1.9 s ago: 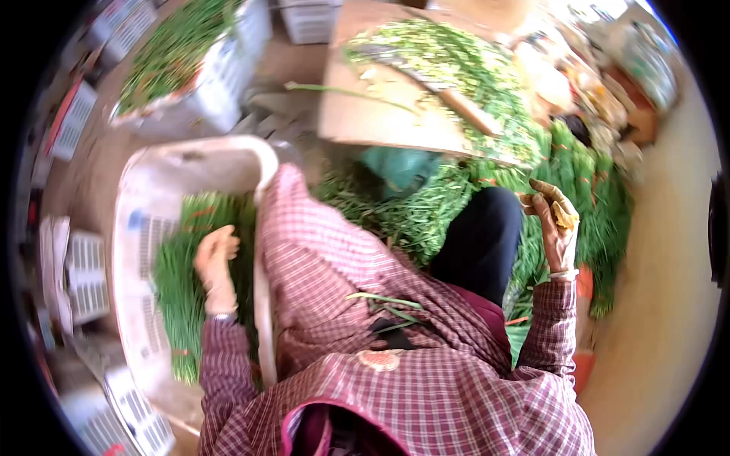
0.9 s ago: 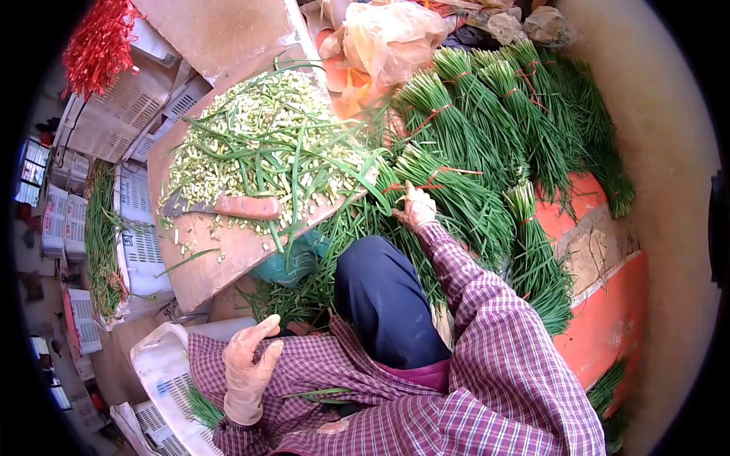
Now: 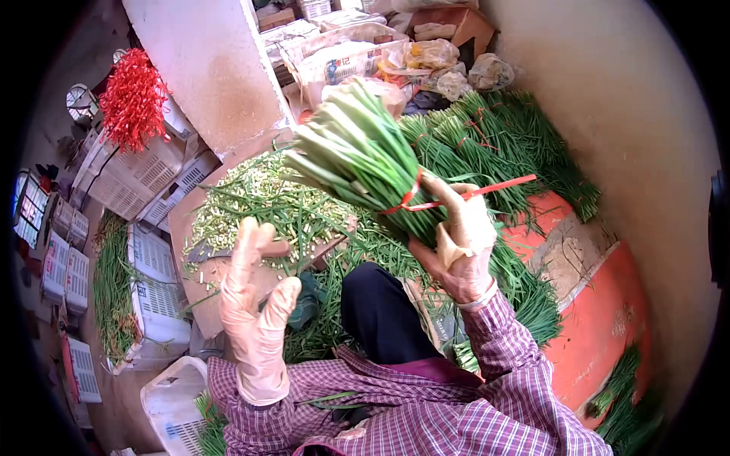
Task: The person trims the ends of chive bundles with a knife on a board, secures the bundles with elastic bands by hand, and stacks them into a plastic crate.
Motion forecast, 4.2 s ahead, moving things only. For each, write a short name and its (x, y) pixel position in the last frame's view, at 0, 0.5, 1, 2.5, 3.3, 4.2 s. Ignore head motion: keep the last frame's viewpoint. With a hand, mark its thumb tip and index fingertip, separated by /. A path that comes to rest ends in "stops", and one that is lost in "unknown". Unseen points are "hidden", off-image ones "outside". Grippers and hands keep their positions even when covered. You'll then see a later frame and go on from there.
wooden-handled knife: (245, 250) (245, 250) (255, 249) (251, 264) (221, 248) (251, 243)
chive bundle with red tie: (397, 192) (155, 250) (159, 316) (186, 319) (190, 319) (199, 314)
left hand: (297, 282)/(247, 225) (91, 270)/(89, 240) (170, 321)/(152, 261) (236, 285)/(208, 258) (235, 283)/(213, 260) (210, 322)/(183, 277)
right hand: (420, 234)/(424, 176) (213, 339)/(170, 307) (263, 255)/(260, 241) (285, 298)/(284, 281) (249, 273)/(252, 266) (275, 246)/(278, 241)

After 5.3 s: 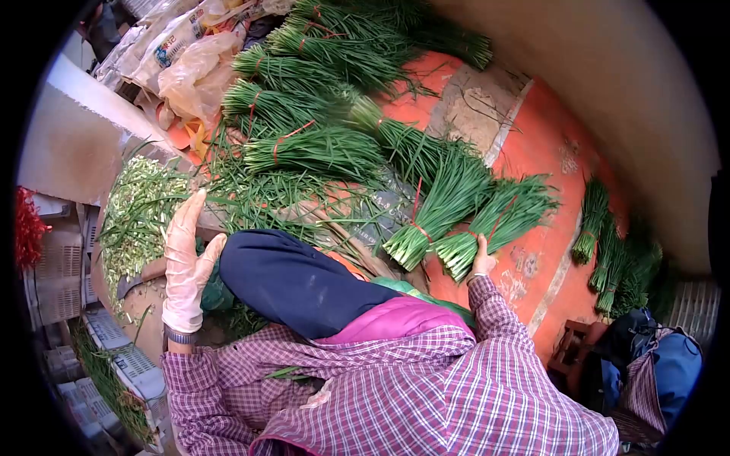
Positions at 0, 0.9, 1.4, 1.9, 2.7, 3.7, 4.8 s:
wooden-handled knife: (145, 274) (145, 274) (145, 274) (140, 265) (133, 251) (133, 284) (134, 258)
chive bundle with red tie: (493, 226) (377, 192) (377, 192) hidden hidden hidden hidden
chive bundle with red tie: (405, 144) (367, 111) (282, 42) (65, 309) (126, 388) (135, 386) (125, 384)
left hand: (217, 239)/(201, 192) (213, 226)/(198, 195) (243, 202)/(201, 146) unknown
right hand: (479, 235)/(486, 242) (384, 143)/(392, 107) (367, 128)/(371, 82) unknown

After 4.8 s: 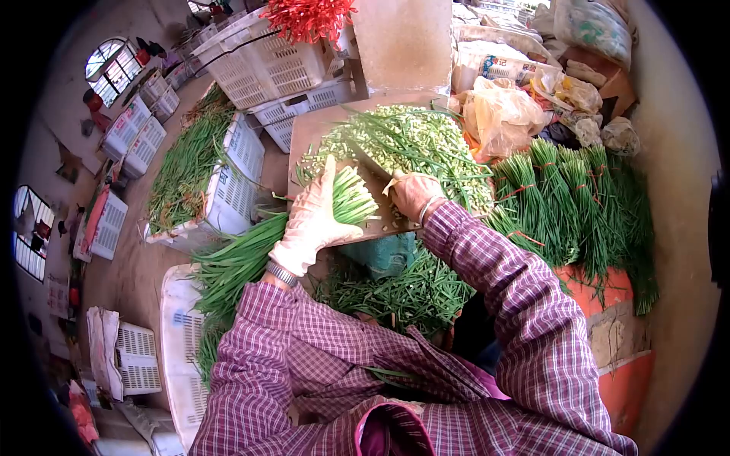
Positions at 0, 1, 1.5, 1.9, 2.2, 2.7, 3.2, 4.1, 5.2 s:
chive bundle with red tie: (285, 230) (278, 240) (282, 235) (275, 237) (275, 240) (271, 233) (265, 239) (533, 211) (598, 300)
left hand: (355, 230)/(325, 154) (333, 245)/(315, 198) (319, 239)/(301, 199) (309, 245)/(288, 202) (312, 247)/(289, 203) (299, 252)/(273, 192) (304, 263)/(313, 192) (511, 259)/(589, 240) (602, 297)/(598, 292)
right hand: (391, 191)/(400, 185) (362, 193)/(366, 190) (382, 187)/(384, 185) (352, 204)/(360, 201) (367, 194)/(375, 191) (494, 198)/(498, 193) (425, 156)/(415, 164) (574, 300)/(547, 257) (575, 359)/(559, 339)

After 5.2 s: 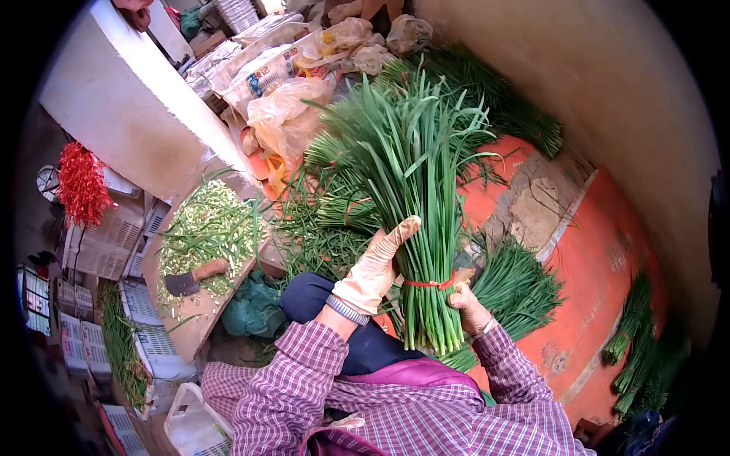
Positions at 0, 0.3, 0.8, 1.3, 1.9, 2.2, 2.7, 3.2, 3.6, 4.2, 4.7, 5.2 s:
chive bundle with red tie: (420, 222) (282, 213) (200, 381) (216, 398) (232, 401) (235, 399) (237, 398) (235, 401) (235, 396) (245, 395) (237, 397) (220, 396)
left hand: (400, 226)/(409, 217) (251, 204)/(264, 194) (197, 399)/(195, 383) (218, 418)/(216, 403) (243, 421)/(229, 405) (244, 424)/(234, 409) (246, 422)/(233, 407) (248, 422)/(232, 405) (252, 420)/(235, 400) (271, 414)/(253, 402) (245, 420)/(235, 406) (226, 423)/(217, 409)
right hand: (446, 296)/(425, 283) (312, 320)/(310, 285) (253, 317)/(259, 307) (272, 318)/(270, 313) (216, 374)/(224, 370) (220, 312)/(228, 317) (245, 386)/(249, 371) (239, 351)/(245, 347) (254, 361)/(251, 356) (209, 364)/(212, 358) (246, 383)/(235, 361) (263, 338)/(240, 324)

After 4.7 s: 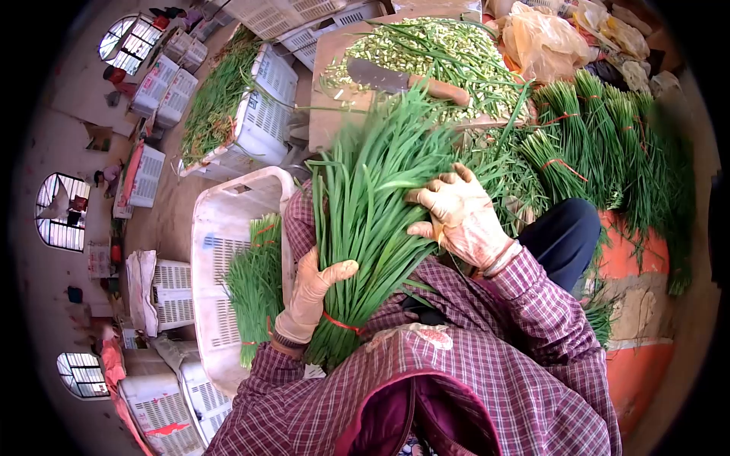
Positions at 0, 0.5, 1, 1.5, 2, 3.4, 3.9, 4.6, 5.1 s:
chive bundle with red tie: (365, 234) (348, 219) (354, 228) (360, 230) (355, 223) (335, 205) (342, 241) (356, 239) (360, 232)
left hand: (352, 266)/(348, 239) (327, 255)/(323, 228) (344, 264)/(330, 228) (356, 265)/(338, 228) (348, 253)/(332, 222) (316, 223)/(328, 198) (315, 255)/(322, 235) (346, 263)/(331, 227) (338, 254)/(336, 232)
right hand: (406, 231)/(413, 197) (475, 204)/(470, 170) (402, 196)/(393, 179) (388, 188)/(399, 191) (441, 205)/(438, 202) (352, 351)/(349, 325) (395, 258)/(393, 247) (350, 194)/(363, 185) (422, 152)/(427, 107)

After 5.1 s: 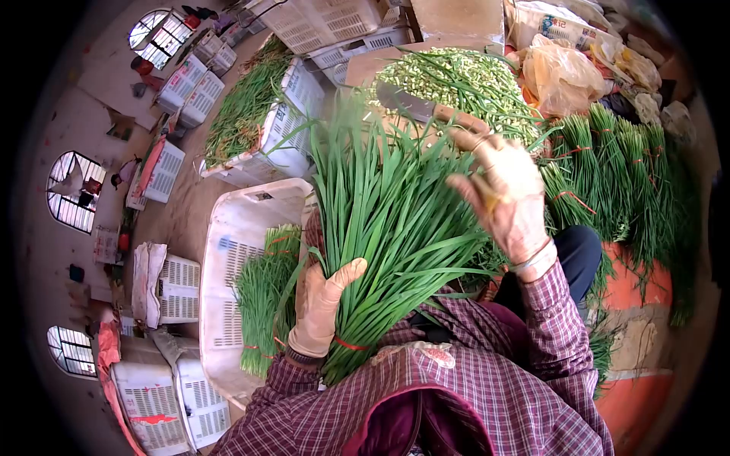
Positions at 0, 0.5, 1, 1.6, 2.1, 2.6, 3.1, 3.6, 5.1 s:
chive bundle with red tie: (382, 245) (372, 253) (378, 257) (378, 259) (380, 259) (357, 238) (336, 229) (316, 151) (368, 199)
left hand: (360, 263)/(359, 243) (340, 262)/(339, 247) (354, 264)/(343, 238) (357, 264)/(347, 237) (358, 262)/(361, 242) (322, 215)/(343, 214) (301, 197)/(341, 201) (196, 285)/(164, 213) (298, 176)/(278, 163)
right hand: (446, 177)/(453, 136) (437, 281)/(438, 249) (399, 254)/(399, 240) (400, 223)/(409, 213) (401, 238)/(408, 233) (455, 193)/(478, 115) (353, 244)/(326, 183) (329, 182)/(357, 107) (386, 237)/(384, 178)

